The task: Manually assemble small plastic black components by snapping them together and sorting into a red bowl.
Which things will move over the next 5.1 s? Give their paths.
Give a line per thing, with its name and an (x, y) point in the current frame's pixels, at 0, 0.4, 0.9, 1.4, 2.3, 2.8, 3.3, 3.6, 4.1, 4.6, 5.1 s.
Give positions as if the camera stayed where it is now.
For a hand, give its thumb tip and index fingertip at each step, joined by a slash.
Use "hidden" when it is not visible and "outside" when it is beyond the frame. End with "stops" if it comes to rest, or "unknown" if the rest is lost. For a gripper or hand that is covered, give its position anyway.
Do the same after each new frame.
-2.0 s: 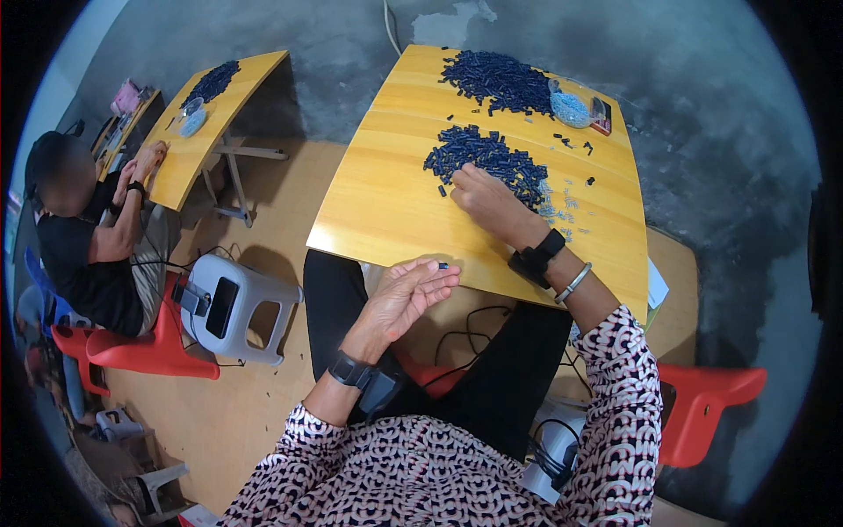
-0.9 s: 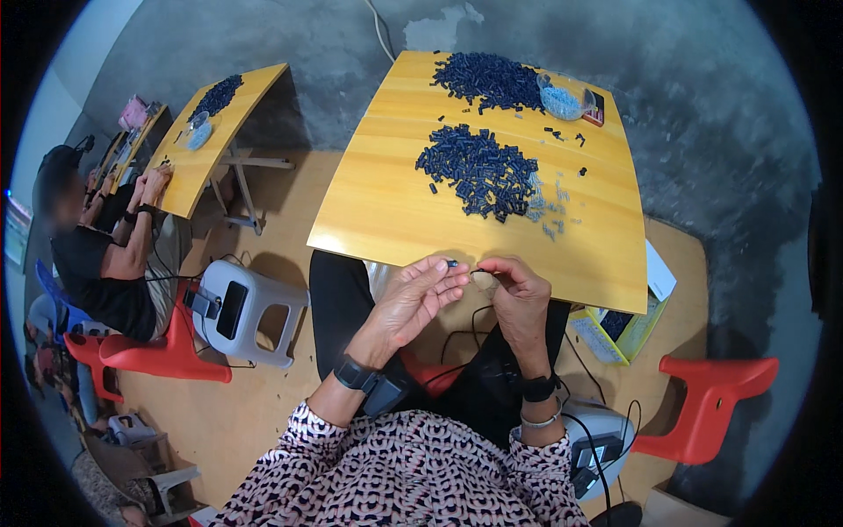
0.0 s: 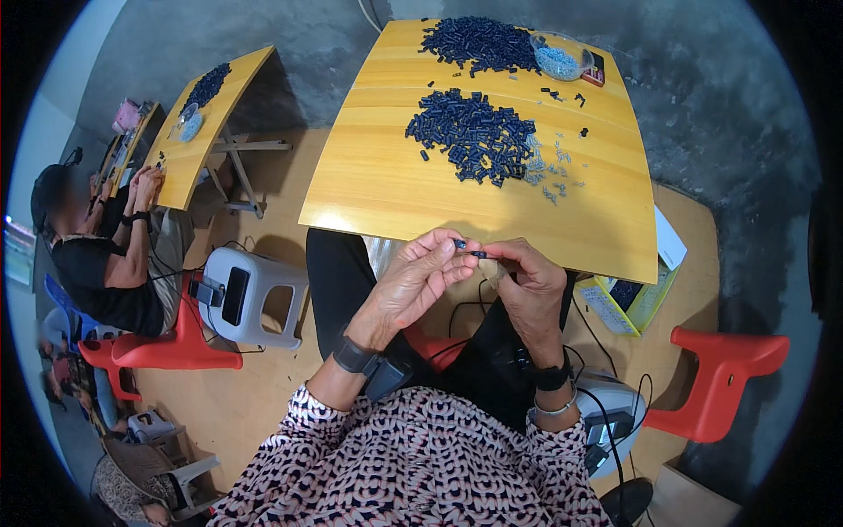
small dark blue plastic piece: (460, 245) (467, 248) (472, 261) (477, 259) (478, 254) (481, 260) (480, 259) (480, 262) (484, 268) (480, 274) (482, 278)
small dark plastic insert: (478, 254) (483, 258) (488, 271) (496, 269) (489, 264) (490, 265) (495, 267) (492, 270) (492, 275) (486, 280) (487, 284)
left hand: (446, 241)/(461, 239) (452, 244)/(468, 241) (459, 254)/(475, 254) (464, 255)/(479, 251) (468, 256)/(480, 242) (470, 255)/(480, 254) (468, 253)/(481, 251) (468, 257)/(481, 255) (474, 259)/(483, 258) (473, 268)/(482, 267) (478, 274)/(483, 276)
right hand: (499, 270)/(488, 247) (504, 276)/(495, 255) (514, 282)/(499, 266) (500, 281)/(507, 268) (500, 279)/(506, 264) (498, 281)/(506, 265) (502, 284)/(509, 267) (496, 283)/(506, 269) (496, 287)/(507, 274) (495, 294)/(502, 285) (498, 298)/(504, 291)

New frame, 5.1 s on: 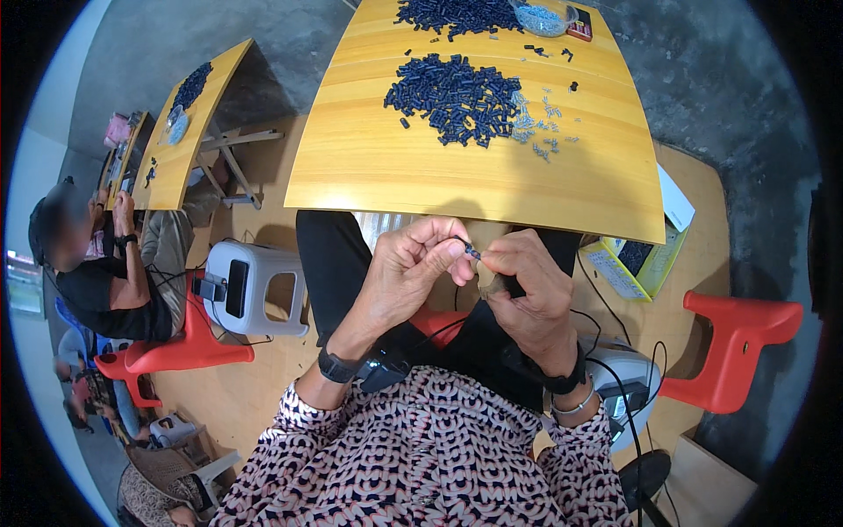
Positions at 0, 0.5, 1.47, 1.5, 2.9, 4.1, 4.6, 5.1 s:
small dark blue plastic piece: (469, 248) (469, 243) (468, 251) (468, 251) (473, 248) (478, 263) (472, 250) (473, 261)
small dark plastic insert: (476, 254) (477, 248) (474, 256) (474, 256) (482, 257) (482, 273) (478, 261) (477, 273)
left hand: (463, 243)/(470, 245) (461, 238)/(470, 238) (460, 248)/(471, 248) (461, 248)/(471, 246) (467, 243)/(478, 243) (473, 262)/(484, 261) (459, 245)/(480, 248) (457, 260)/(479, 267)
right hand: (489, 270)/(494, 261) (482, 260)/(493, 256) (482, 271)/(490, 263) (482, 273)/(490, 263) (493, 273)/(495, 250) (487, 283)/(494, 269) (478, 279)/(491, 261) (476, 287)/(495, 272)

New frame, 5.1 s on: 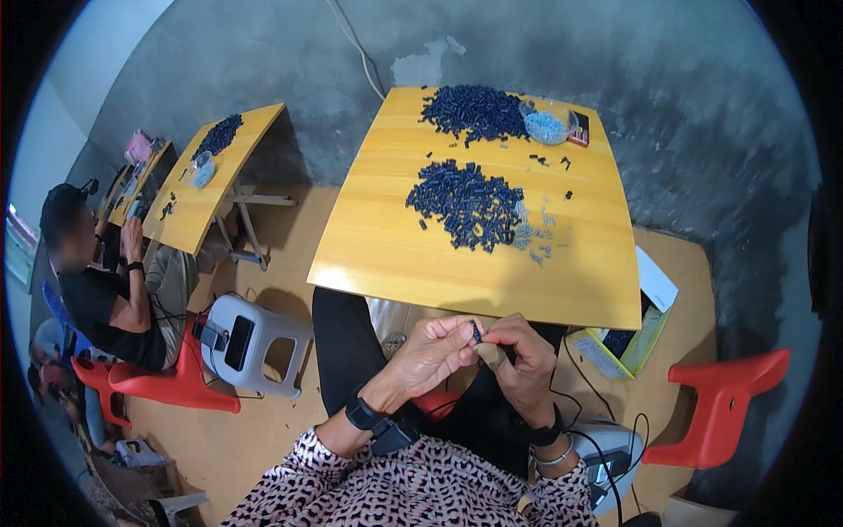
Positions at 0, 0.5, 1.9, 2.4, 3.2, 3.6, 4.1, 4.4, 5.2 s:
small dark blue plastic piece: (476, 331) (476, 344) (481, 321) (478, 323) (485, 311) (492, 317) (493, 314) (496, 317) (502, 328)
small dark plastic insert: (478, 339) (477, 351) (483, 329) (480, 329) (484, 318) (490, 323) (491, 320) (495, 323) (500, 335)
left hand: (465, 330)/(480, 335) (464, 337)/(480, 345) (469, 313)/(488, 320) (468, 321)/(486, 326) (477, 335)/(488, 289) (487, 345)/(495, 294) (487, 339)/(494, 294) (493, 343)/(499, 296) (500, 348)/(506, 306)
right hand: (477, 348)/(491, 338) (475, 361)/(488, 342) (482, 338)/(480, 305) (477, 338)/(475, 307) (490, 329)/(486, 300) (493, 335)/(493, 304) (490, 334)/(493, 300) (496, 335)/(496, 301) (496, 343)/(501, 316)

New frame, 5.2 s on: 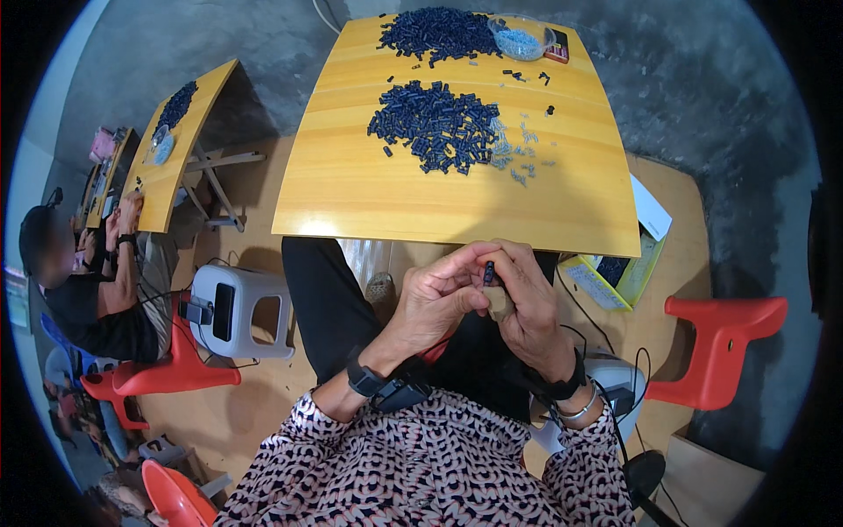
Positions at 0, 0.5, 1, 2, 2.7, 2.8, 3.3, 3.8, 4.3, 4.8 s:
small dark blue plastic piece: (489, 271) (512, 254) hidden hidden hidden hidden hidden hidden hidden hidden
small dark plastic insert: (487, 279) (511, 261) hidden hidden hidden hidden hidden hidden hidden hidden
red plastic bowl: (178, 501) (178, 501) (178, 501) (197, 502) (209, 436) (210, 399) (118, 176) (200, 28) (211, 56) outside
left hand: (488, 297)/(492, 242) (506, 276)/(508, 229) (187, 317)/(196, 302) (226, 462)/(229, 451) (237, 445)/(242, 434) (237, 439)/(241, 427) (161, 281)/(162, 281) (231, 128)/(227, 129) (238, 126)/(235, 125) (249, 114)/(247, 111)
right hand: (483, 291)/(486, 256) (513, 271)/(519, 239) (685, 256)/(691, 247) (674, 276)/(670, 274) (766, 191)/(772, 180) (777, 154)/(781, 141) (498, 14)/outside (439, 23)/outside (426, 31)/(429, 6) (432, 30)/(433, 14)

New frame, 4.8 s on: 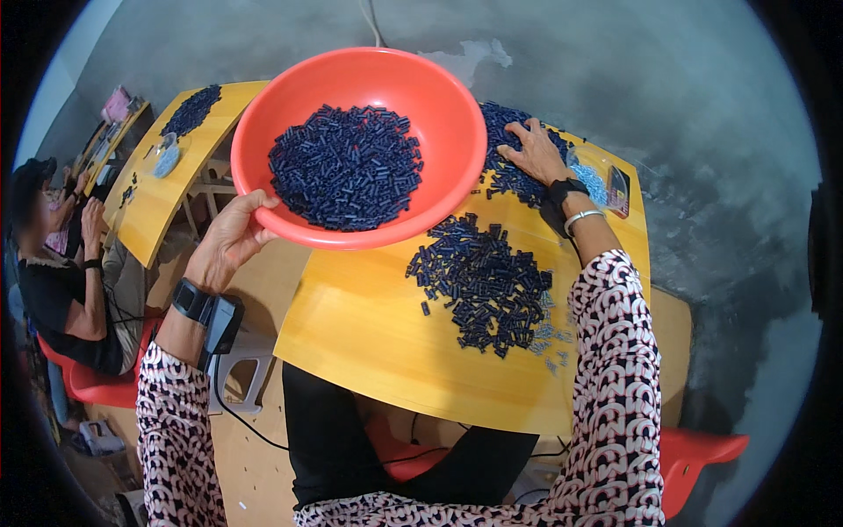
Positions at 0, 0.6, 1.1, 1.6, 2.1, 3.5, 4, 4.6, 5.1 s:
red plastic bowl: (360, 148) (405, 145) (352, 157) (285, 177) (308, 161) (422, 139) (425, 171) (426, 172) (338, 156)
handful of dark plastic pieces: hidden (530, 135) (539, 120) (440, 109) hidden hidden hidden hidden hidden
handful of dark plastic pieces: hidden hidden hidden hidden hidden (531, 131) (493, 101) hidden hidden
left hand: (272, 200)/(270, 191) (281, 192)/(279, 186) (280, 193)/(276, 189) (273, 197)/(266, 194) (277, 191)/(274, 187) (286, 190)/(288, 183) (284, 191)/(282, 186) (286, 191)/(284, 187) (278, 193)/(275, 190)
right hand: (503, 150)/(509, 128) (518, 139)/(525, 127) (523, 112)/(526, 105) (422, 108)/(424, 102) (487, 91)/(484, 88) (523, 131)/(527, 126) (482, 96)/(479, 90) (534, 150)/(533, 140) (491, 189)/(503, 167)

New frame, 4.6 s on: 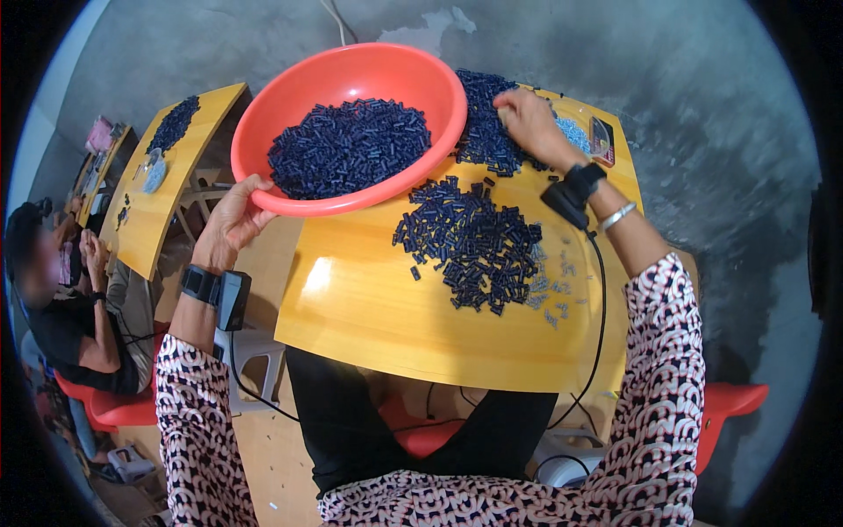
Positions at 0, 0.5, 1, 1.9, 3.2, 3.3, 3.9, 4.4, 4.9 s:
red plastic bowl: (349, 129) (337, 130) (327, 133) (325, 135) (314, 111) (312, 108) (318, 108) (322, 121) (350, 113)
left hand: (269, 179)/(268, 176) (263, 182)/(260, 180) (258, 187)/(253, 186) (259, 186)/(255, 185) (235, 176)/(236, 168) (234, 174)/(235, 166) (241, 166)/(238, 161) (252, 173)/(249, 169) (262, 168)/(259, 162)
right hand: (500, 107)/(499, 98) (466, 152)/(476, 129) (470, 138)/(474, 127) (412, 77)/(415, 83) (475, 102)/(476, 80) (473, 99)/(473, 78) (445, 96)/(444, 87) (446, 121)/(449, 112) (492, 101)/(495, 101)

